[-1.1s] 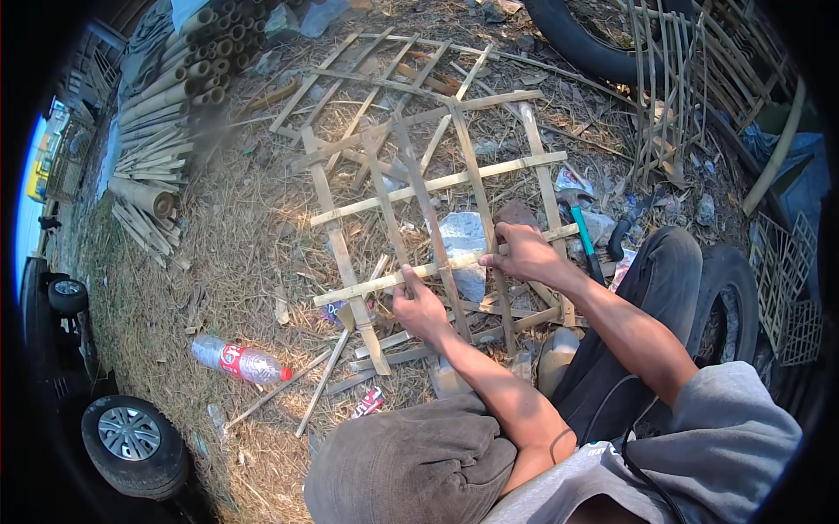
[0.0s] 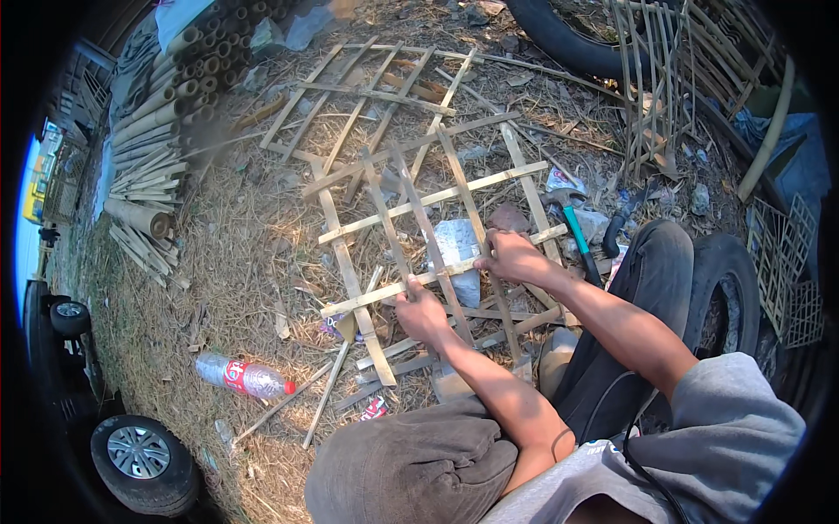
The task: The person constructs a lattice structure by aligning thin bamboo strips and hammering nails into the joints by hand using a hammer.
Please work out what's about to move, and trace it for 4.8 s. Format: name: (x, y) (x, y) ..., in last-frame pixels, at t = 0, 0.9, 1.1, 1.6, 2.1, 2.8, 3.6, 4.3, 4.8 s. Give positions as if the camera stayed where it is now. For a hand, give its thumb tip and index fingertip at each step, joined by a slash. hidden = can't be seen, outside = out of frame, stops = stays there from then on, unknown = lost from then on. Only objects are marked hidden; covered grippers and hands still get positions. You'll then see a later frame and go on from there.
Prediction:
right hand: (476, 264)/(493, 248) (475, 261)/(495, 248) (474, 258)/(492, 240) (478, 263)/(496, 247) (477, 266)/(492, 248) (488, 265)/(491, 247) (471, 252)/(510, 255) (509, 274)/(514, 267) (508, 273)/(514, 267)

